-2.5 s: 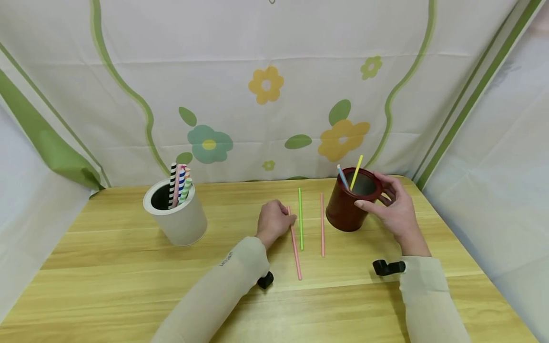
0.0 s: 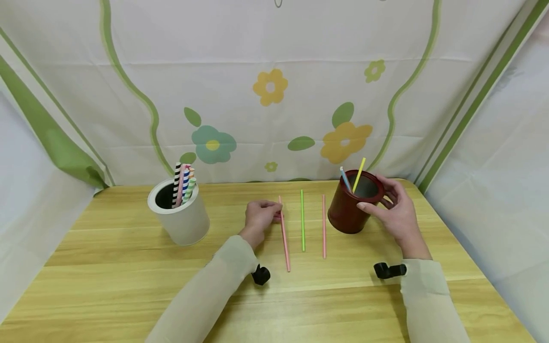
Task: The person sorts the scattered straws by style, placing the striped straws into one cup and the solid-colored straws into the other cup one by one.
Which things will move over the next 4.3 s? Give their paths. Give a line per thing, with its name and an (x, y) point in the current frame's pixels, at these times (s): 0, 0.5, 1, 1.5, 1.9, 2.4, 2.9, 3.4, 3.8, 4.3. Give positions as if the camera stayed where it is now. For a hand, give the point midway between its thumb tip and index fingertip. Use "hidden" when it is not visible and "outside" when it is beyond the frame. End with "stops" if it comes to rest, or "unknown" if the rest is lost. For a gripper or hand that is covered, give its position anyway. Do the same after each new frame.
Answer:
pink straw: (284, 234) (286, 229) (287, 215) (294, 196) (304, 178) (318, 165) (329, 167) (339, 175) (344, 180) (347, 181)
left hand: (281, 207) (278, 205) (273, 194) (277, 175) (287, 159) (300, 148) (314, 148) (329, 156) (337, 163) (346, 169)

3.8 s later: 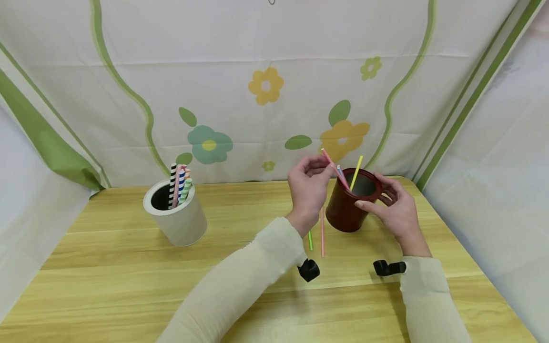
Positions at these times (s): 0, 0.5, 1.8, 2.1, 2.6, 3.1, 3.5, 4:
green straw: (311, 239) (311, 239) (311, 239) (311, 239) (311, 239) (311, 239) (311, 239) (302, 218)
left hand: (334, 162) (343, 168) (345, 176) (335, 179) (316, 191) (304, 207) stops

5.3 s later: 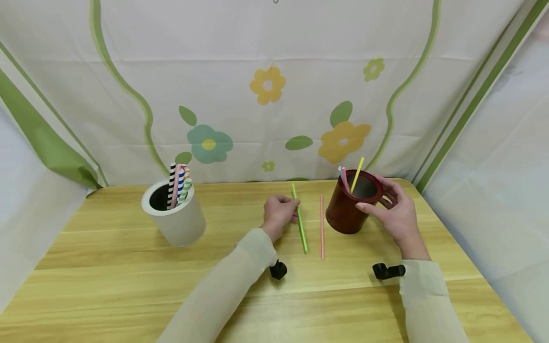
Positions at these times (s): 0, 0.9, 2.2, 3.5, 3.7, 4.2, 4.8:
green straw: (299, 218) (296, 215) (299, 195) (336, 166) (341, 171) (343, 178) (343, 178)
left hand: (298, 203) (291, 202) (295, 183) (337, 159) (341, 165) (346, 174) (346, 177)

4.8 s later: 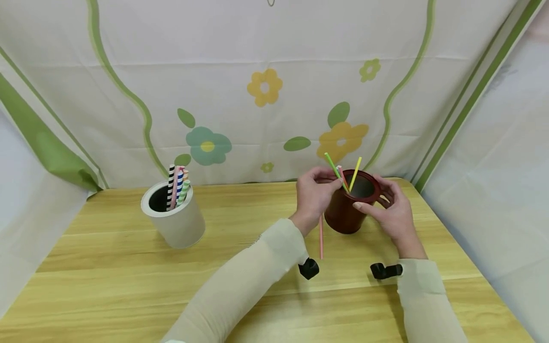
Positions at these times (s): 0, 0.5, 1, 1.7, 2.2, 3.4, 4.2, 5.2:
pink straw: (321, 229) (321, 229) (321, 229) (321, 229) (321, 229) (316, 205) (298, 215) (294, 196)
left hand: (343, 177) (341, 177) (326, 187) (317, 208) (321, 215) (317, 217) (301, 200) (290, 184)

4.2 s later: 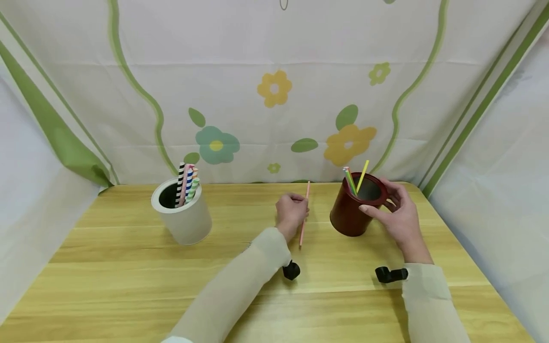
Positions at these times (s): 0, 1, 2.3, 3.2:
pink straw: (305, 215) (301, 196) (330, 163) (349, 182)
left hand: (307, 201) (297, 185) (327, 157) (351, 179)

